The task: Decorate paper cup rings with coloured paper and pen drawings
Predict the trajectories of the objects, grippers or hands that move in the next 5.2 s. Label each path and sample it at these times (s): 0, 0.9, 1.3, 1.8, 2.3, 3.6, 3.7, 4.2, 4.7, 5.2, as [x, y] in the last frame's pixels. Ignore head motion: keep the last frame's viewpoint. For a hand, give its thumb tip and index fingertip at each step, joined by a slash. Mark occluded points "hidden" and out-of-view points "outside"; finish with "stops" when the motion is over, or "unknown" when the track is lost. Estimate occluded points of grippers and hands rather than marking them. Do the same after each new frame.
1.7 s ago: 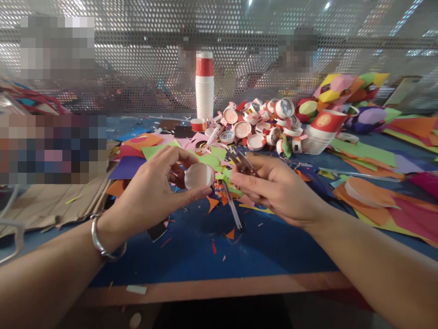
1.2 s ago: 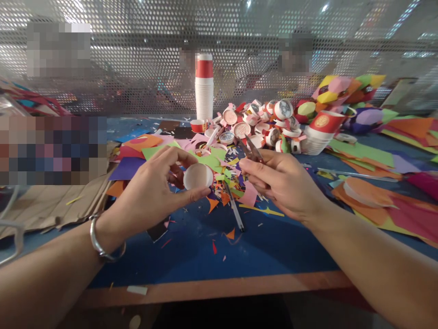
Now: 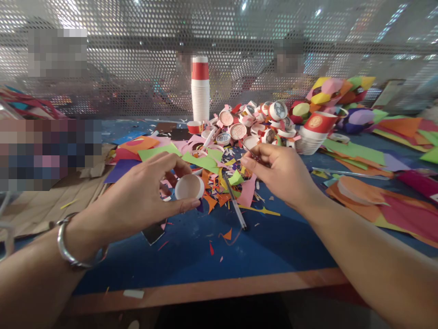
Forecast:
white paper cup base with red rim: [189, 188] [192, 169] [191, 166] [196, 171] [199, 168] [183, 159] [184, 159] [202, 177] [188, 174] [191, 212]
small metal scissors: [256, 155] [231, 167] [234, 178] [233, 185] [229, 189] [234, 181] [233, 181] [232, 185] [239, 168] [254, 169]
left hand: [201, 201]/[190, 177] [201, 185]/[191, 151] [199, 183]/[188, 147] [204, 185]/[195, 155] [204, 181]/[194, 156] [194, 174]/[176, 144] [195, 175]/[179, 147] [211, 191]/[199, 160] [198, 186]/[194, 154] [201, 224]/[199, 191]
right hand: [240, 160]/[245, 164] [221, 175]/[225, 181] [217, 189]/[221, 183] [218, 189]/[221, 196] [214, 199]/[225, 202] [218, 186]/[235, 192] [218, 190]/[234, 193] [216, 190]/[233, 200] [225, 173]/[248, 184] [246, 176]/[261, 184]

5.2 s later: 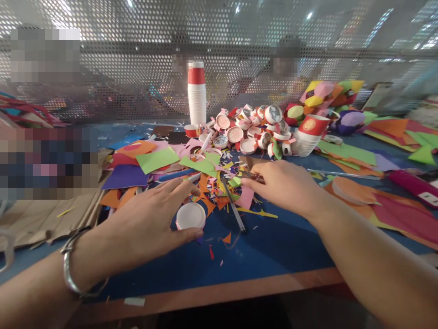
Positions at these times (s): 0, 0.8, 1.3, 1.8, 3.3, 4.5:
white paper cup base with red rim: [190, 218] [190, 219] [196, 220] [195, 220] [198, 221] [199, 221]
left hand: [200, 229]/[198, 196] [190, 229]/[191, 206] [198, 216]/[190, 201] [196, 238]/[200, 198] [193, 232]/[199, 206] [195, 234]/[202, 206]
right hand: [244, 180]/[258, 187] [248, 188]/[256, 184] [236, 202]/[226, 202] [234, 199]/[229, 200] [219, 208]/[213, 211] [217, 211]/[212, 214]

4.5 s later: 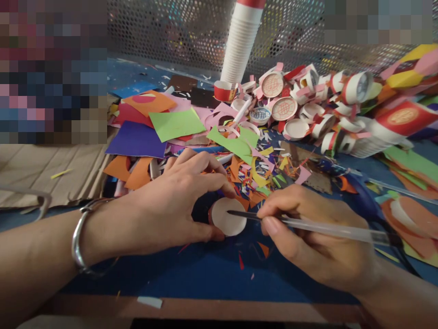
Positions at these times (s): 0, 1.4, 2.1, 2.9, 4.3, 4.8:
clear pen with black tip: [316, 228] [312, 235] [323, 236] [318, 227] [298, 228] [323, 233]
right hand: [265, 218]/[262, 223] [264, 226]/[257, 230] [274, 226]/[267, 232] [270, 215]/[265, 221] [255, 217]/[249, 221] [272, 216]/[265, 222]

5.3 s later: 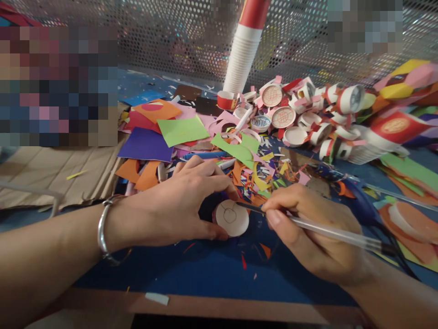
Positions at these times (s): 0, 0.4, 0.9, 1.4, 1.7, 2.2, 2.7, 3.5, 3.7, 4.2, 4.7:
clear pen with black tip: [320, 230] [332, 240] [326, 235] [314, 208] [303, 202] [301, 210] [300, 215] [291, 205] [287, 209] [303, 195] [316, 211]
right hand: [272, 212]/[267, 218] [280, 218]/[274, 228] [273, 218]/[269, 227] [268, 207]/[275, 229] [263, 200]/[263, 220] [262, 206]/[265, 225] [261, 212]/[265, 235] [253, 200]/[252, 218] [248, 204]/[248, 222] [263, 189]/[260, 206] [268, 205]/[264, 226]

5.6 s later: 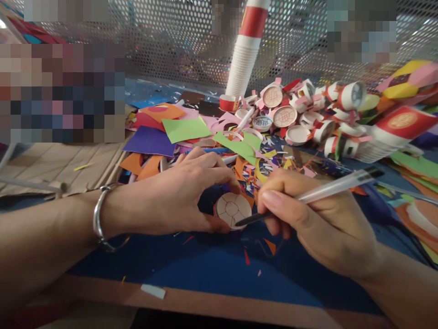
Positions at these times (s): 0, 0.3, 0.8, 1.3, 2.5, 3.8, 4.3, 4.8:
clear pen with black tip: [312, 196] [309, 198] [310, 194] [311, 192] [315, 194] [325, 196] [324, 200] [324, 201]
right hand: [264, 192]/[266, 220] [263, 193]/[264, 220] [266, 189]/[269, 220] [267, 186]/[269, 217] [266, 188]/[263, 215] [274, 183]/[270, 208] [274, 186]/[276, 213] [274, 186]/[275, 214]

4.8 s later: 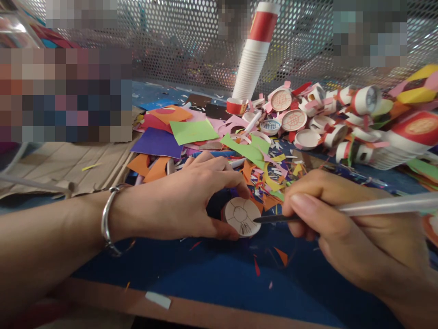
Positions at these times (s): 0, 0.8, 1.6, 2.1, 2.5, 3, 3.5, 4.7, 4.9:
clear pen with black tip: [348, 210] [344, 202] [341, 203] [339, 203] [338, 202] [335, 211] [341, 205] stops
right hand: [289, 192]/[290, 222] [288, 188]/[282, 213] [289, 190]/[281, 210] unknown

